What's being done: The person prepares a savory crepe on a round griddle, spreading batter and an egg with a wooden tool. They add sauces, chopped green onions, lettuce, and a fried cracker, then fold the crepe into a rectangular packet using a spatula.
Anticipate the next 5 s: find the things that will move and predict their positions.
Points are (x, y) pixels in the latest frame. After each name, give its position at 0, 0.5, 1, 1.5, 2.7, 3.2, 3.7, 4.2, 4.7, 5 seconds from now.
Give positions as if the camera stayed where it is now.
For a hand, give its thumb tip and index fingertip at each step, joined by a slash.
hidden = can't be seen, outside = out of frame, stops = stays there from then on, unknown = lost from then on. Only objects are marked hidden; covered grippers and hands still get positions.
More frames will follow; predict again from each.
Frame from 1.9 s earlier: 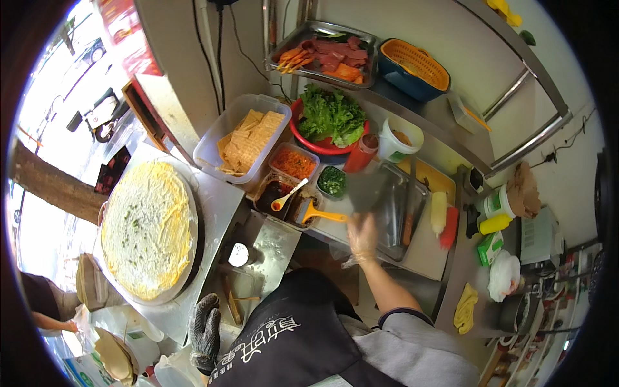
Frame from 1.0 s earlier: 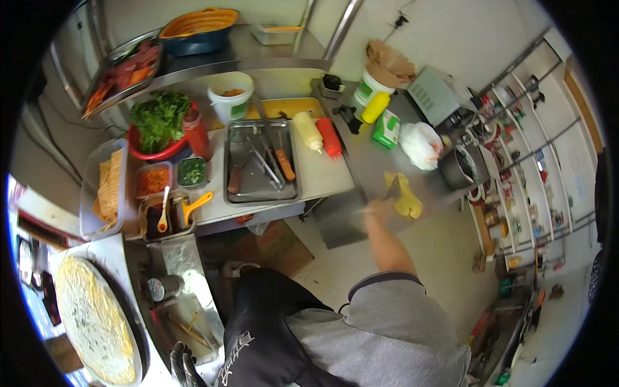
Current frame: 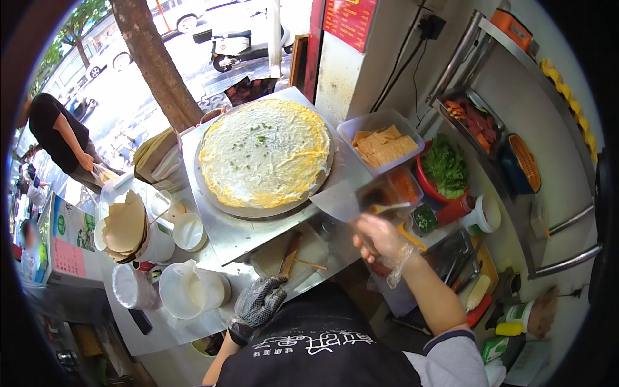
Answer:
wide metal scraper with wooden handle: (345, 210) (318, 222) (351, 158) (338, 127) hidden (214, 183) (239, 157) (384, 180) (350, 193) (359, 188)
left hand: (284, 293)/(283, 280) (266, 286)/(267, 275) (237, 246)/(237, 235) (219, 219)/(202, 211) (220, 240)/(201, 238) (213, 231)/(198, 229) (213, 215)/(210, 212) (186, 192)/(187, 191) (242, 112)/(238, 94) (237, 186)/(245, 167)
right hand: (359, 220)/(352, 226) (327, 229)/(322, 234) (355, 167)/(356, 173) (349, 122)/(356, 125) (207, 140)/(204, 130) (213, 156)/(214, 149) (266, 135)/(274, 141) (407, 190)/(402, 193) (377, 203)/(373, 207) (379, 196)/(372, 205)

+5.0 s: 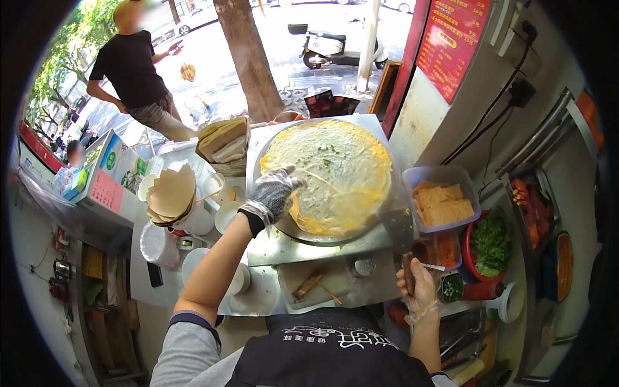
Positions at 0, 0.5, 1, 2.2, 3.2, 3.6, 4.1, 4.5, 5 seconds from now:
wide metal scraper with wooden handle: (401, 242) (393, 242) (383, 243) (387, 262) (377, 258) (373, 237) (385, 216) (425, 282) (444, 339)
left hand: (289, 200)/(303, 184) (290, 217)/(292, 214) (272, 185)/(280, 176) (264, 204)/(271, 202) (276, 265)/(280, 250) (284, 269)/(288, 256) (293, 272)/(297, 260) (289, 269)/(294, 256) (327, 248)/(338, 239)
right hand: (417, 258)/(407, 263) (409, 258)/(399, 262) (400, 260)/(390, 264) (399, 282)/(389, 284) (395, 274)/(387, 268) (382, 251)/(379, 244) (391, 225)/(388, 230) (436, 300)/(431, 293) (435, 343)/(434, 342)

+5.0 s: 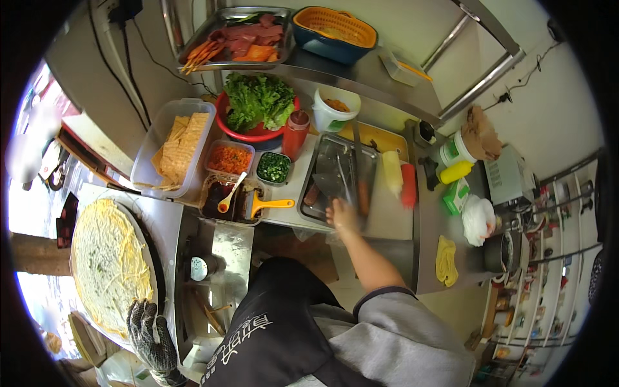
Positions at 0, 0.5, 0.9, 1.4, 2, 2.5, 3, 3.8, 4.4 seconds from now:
long narrow metal spatula: (360, 169) (323, 191) (281, 216) (214, 255) (195, 252) (146, 257) (114, 259) (137, 305) (131, 344)
left hand: (156, 321)/(150, 307) (169, 330)/(161, 322) (176, 321)/(168, 309) (167, 319)/(158, 309) (177, 340)/(169, 334) (124, 245)/(103, 242) (97, 221)/(77, 225) (112, 322)/(100, 342) (145, 377)/outside
right hand: (333, 201)/(333, 199) (365, 181)/(369, 177) (372, 201)/(376, 201) (304, 268)/(316, 257) (267, 256)/(269, 241) (168, 258)/(166, 256) (151, 261)/(145, 257) (178, 302)/(162, 284) (204, 319)/(175, 317)

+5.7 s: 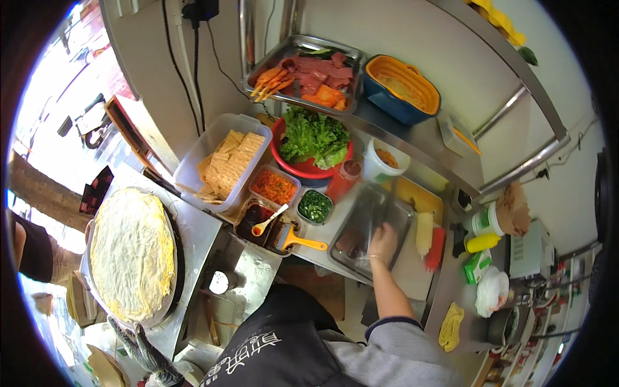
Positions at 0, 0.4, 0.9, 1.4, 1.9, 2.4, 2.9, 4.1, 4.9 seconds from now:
red sauce squeeze bottle: (344, 179) (350, 176) (126, 226) (93, 246) (95, 220) (83, 197) (99, 260) (213, 178) (347, 186)
left hand: (132, 323)/(110, 315) (142, 300)/(108, 287) (149, 358)/(129, 354) (167, 381)/(150, 378) outside/(151, 385) outside outside outside/(158, 385) (157, 323)/(129, 304)
right hand: (375, 227)/(378, 225) (357, 173)/(346, 171) (141, 242)/(136, 213) (108, 268)/(102, 233) (112, 246)/(111, 211) (88, 221)/(90, 187) (112, 288)/(104, 259) (222, 153)/(195, 170) (367, 197)/(350, 197)

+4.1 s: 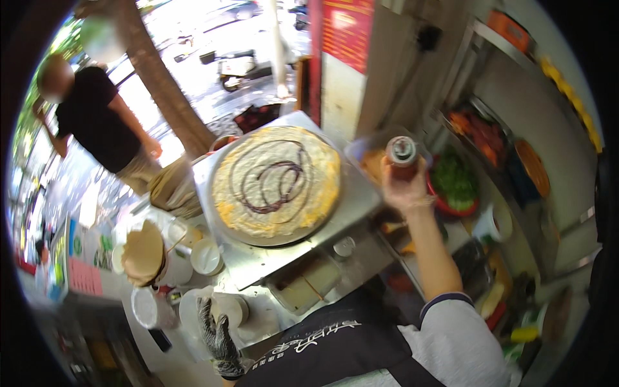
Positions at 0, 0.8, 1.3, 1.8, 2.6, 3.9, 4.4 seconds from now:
red sauce squeeze bottle: (402, 161) (469, 219) stops
orange-handled sauce brush: (412, 253) (412, 253) (417, 246) (309, 150) (237, 170) (248, 259) (271, 221)
left hand: (221, 322)/(204, 304) (294, 242)/(275, 212) (301, 247)/(279, 223) (266, 291)/(250, 276) (226, 322)/(215, 311) (234, 300)/(227, 283) (250, 291)/(242, 277)
right hand: (413, 148)/(386, 149) (465, 244)/(452, 238) (417, 242)/(413, 241) (309, 155)/(310, 151) (240, 169)/(234, 165) (261, 252)/(252, 251) (280, 224)/(273, 220)

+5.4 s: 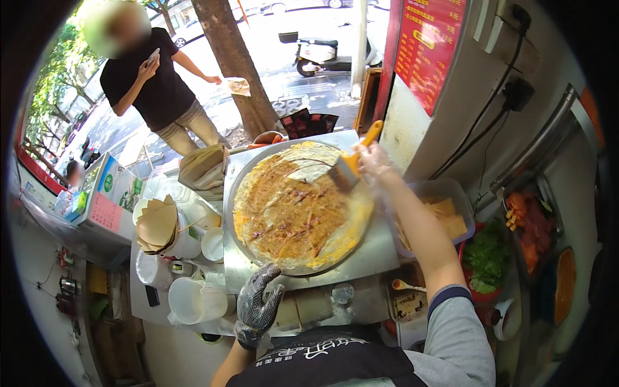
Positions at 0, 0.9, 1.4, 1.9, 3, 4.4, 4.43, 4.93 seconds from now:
orange-handled sauce brush: (353, 162) (348, 154) (386, 227) (439, 292) (422, 279) (262, 182) (255, 187) (315, 158)
left hand: (282, 287)/(277, 271) (271, 289)/(265, 272) (291, 285)/(290, 268) (291, 294)/(292, 276) (299, 299)/(302, 280) (240, 308)/(236, 293) stops
right hand: (355, 146)/(356, 149) (356, 143)/(352, 151) (396, 223)/(388, 222) (441, 288)/(439, 284) (431, 275)/(423, 274) (262, 182)/(260, 178) (259, 183)/(258, 179) (312, 146)/(313, 144)

